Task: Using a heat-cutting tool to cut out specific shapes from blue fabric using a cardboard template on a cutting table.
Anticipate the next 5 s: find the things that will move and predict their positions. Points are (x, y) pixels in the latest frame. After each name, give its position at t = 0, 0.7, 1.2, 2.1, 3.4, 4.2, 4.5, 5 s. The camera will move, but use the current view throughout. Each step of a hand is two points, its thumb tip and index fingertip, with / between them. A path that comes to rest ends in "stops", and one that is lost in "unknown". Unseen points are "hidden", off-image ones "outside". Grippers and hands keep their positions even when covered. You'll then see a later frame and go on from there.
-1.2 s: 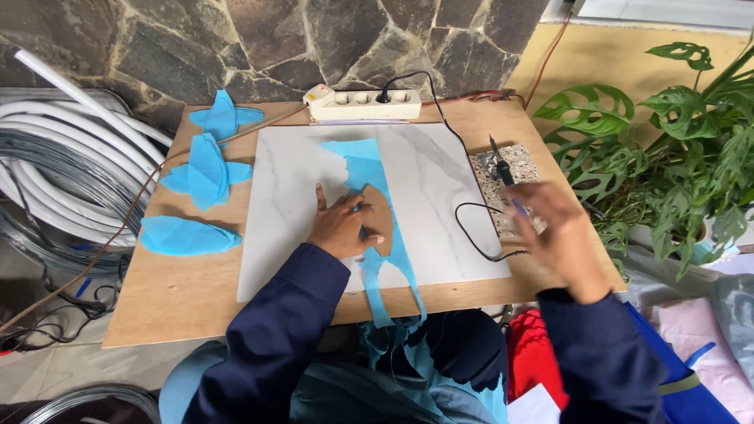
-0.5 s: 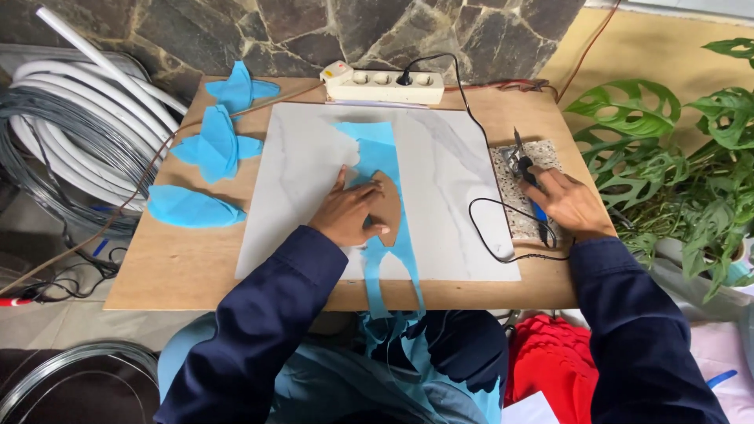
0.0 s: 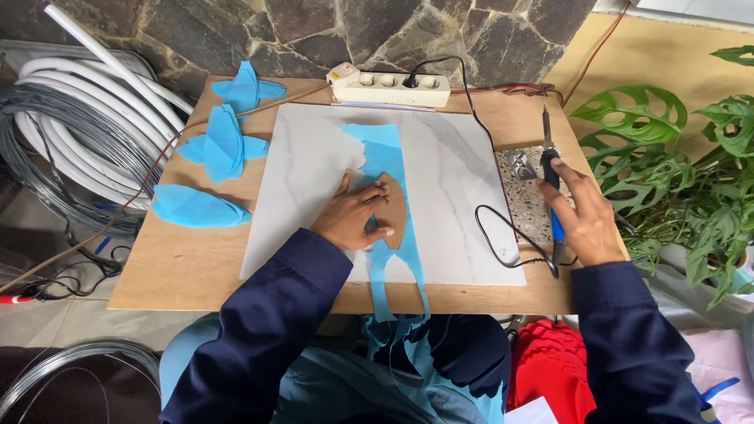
blue and black soldering iron: (551, 184) (451, 175) (441, 177) (438, 177) (436, 217) (422, 252) (417, 266) (408, 285)
right hand: (555, 193)/(543, 178) (434, 178)/(438, 167) (425, 179)/(428, 170) (423, 179)/(427, 170) (425, 213)/(426, 208) (418, 245)/(417, 239) (415, 262)/(415, 254) (408, 278)/(406, 266)

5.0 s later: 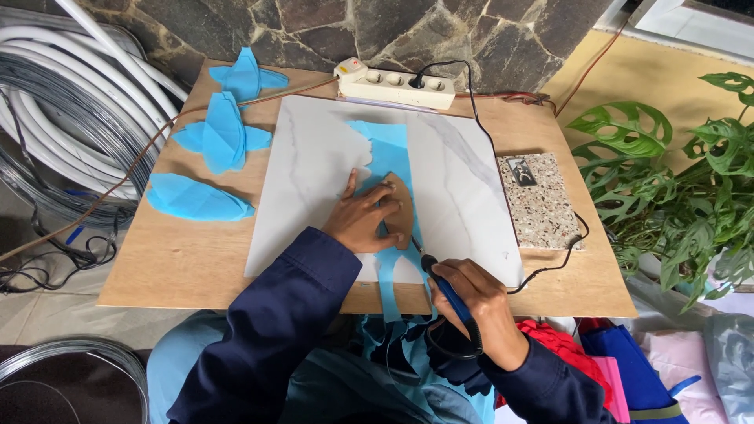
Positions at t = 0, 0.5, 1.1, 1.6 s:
blue and black soldering iron: (444, 289) (443, 297) (444, 301) (452, 187)
right hand: (433, 281)/(432, 269) (437, 292)/(429, 278) (442, 288)/(431, 283) (436, 183)/(439, 173)

